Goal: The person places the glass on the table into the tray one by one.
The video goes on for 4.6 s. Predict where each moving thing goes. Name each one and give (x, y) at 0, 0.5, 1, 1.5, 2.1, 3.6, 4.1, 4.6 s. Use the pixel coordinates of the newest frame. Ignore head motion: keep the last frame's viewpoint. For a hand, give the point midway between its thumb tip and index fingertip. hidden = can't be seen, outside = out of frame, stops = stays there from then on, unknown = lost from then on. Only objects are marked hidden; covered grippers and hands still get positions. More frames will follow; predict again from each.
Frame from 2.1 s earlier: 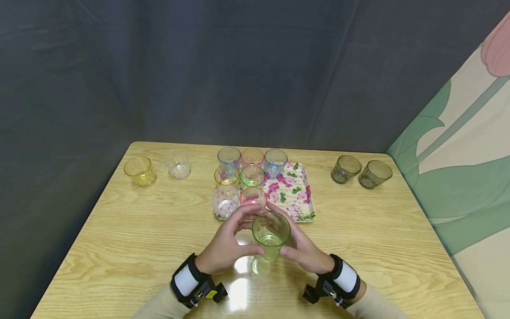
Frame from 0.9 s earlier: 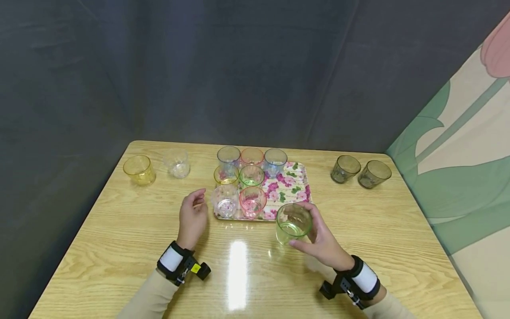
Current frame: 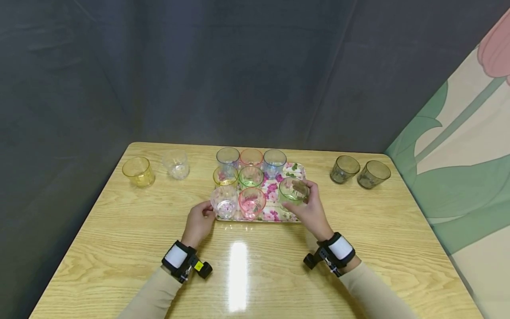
green glass: (292, 194) (280, 188) (277, 185) stops
left hand: (220, 207) (221, 207) (220, 207) (220, 207) (221, 208) (220, 207) (216, 203) (164, 148)
right hand: (299, 191) (286, 187) (283, 183) (282, 181) (286, 178) (318, 220) stops

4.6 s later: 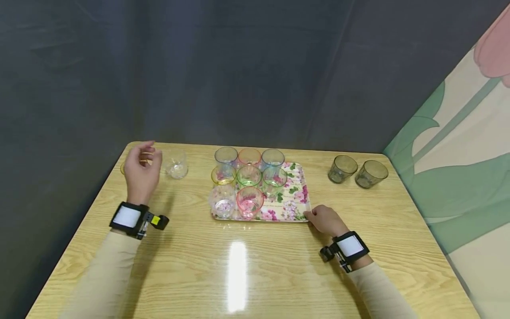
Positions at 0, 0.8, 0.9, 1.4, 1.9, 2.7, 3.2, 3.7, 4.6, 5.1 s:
yellow glass: (138, 171) (138, 171) (138, 171) (138, 172) (137, 173) (137, 172) (159, 176) (180, 187) (255, 217) (265, 224)
left hand: (162, 148) (129, 160) (132, 159) (143, 165) (143, 167) (145, 169) (168, 171) (192, 185) (257, 214) (261, 218)
right hand: (314, 219) (315, 220) (315, 219) (315, 220) (315, 220) (314, 220) (314, 220) (317, 216) (295, 187) (277, 213)

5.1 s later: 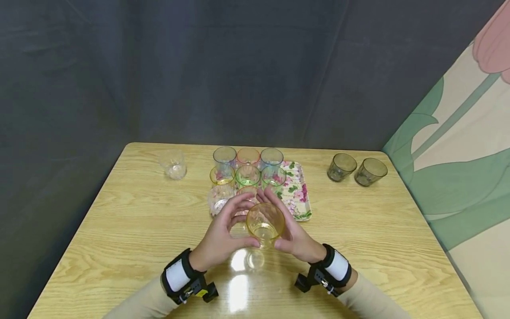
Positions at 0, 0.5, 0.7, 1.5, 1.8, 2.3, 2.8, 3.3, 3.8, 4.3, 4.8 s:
yellow glass: (265, 224) (264, 225) (269, 221) (297, 207) (298, 203) (293, 201) (287, 202) (281, 202) (277, 202) stops
left hand: (260, 218) (257, 218) (250, 212) (209, 201) (216, 207) stops
right hand: (276, 213) (271, 223) (275, 221) (303, 207) (304, 203) (298, 201) (291, 202) (285, 203) (281, 204) (298, 193) (319, 211)

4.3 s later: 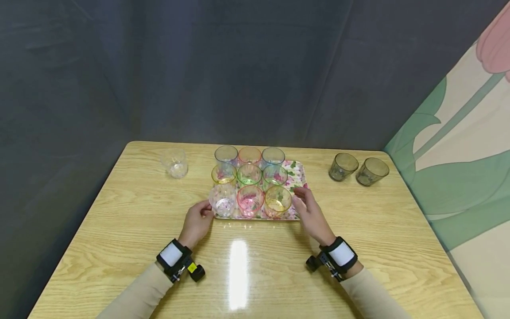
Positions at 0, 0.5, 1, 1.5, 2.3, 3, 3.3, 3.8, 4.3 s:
left hand: (219, 207) (219, 207) (219, 207) (217, 205) (177, 145) (175, 158) (179, 159) (182, 160) (179, 163)
right hand: (299, 193) (320, 210) (317, 219) stops

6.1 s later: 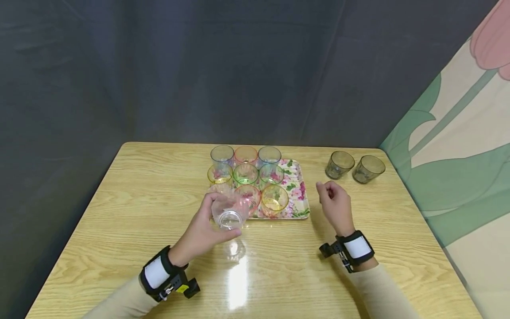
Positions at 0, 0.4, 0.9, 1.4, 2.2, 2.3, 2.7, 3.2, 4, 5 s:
clear glass: (230, 212) (262, 225) (273, 230) (267, 227) (300, 220) (303, 218) (317, 196) (312, 177) (295, 162) (292, 162)
left hand: (240, 214) (268, 226) (268, 222) (254, 210) (201, 189) (203, 193) (213, 204) stops
right hand: (325, 190) (298, 186) (288, 206) (275, 225) (305, 217) (308, 215) (321, 193) (318, 172) (301, 160) (299, 159)

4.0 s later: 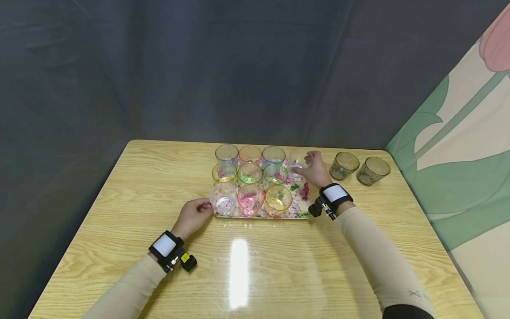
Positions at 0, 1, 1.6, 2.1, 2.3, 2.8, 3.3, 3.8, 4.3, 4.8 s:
smoky gray glass: (344, 166) (344, 166) (344, 166) (344, 166) (344, 166) (343, 166) (344, 166) (343, 166) (342, 165) (333, 164)
right hand: (305, 160) (304, 159) (336, 141) (354, 148) (353, 152) (349, 163) (350, 164) (350, 164) (350, 163) (340, 163)

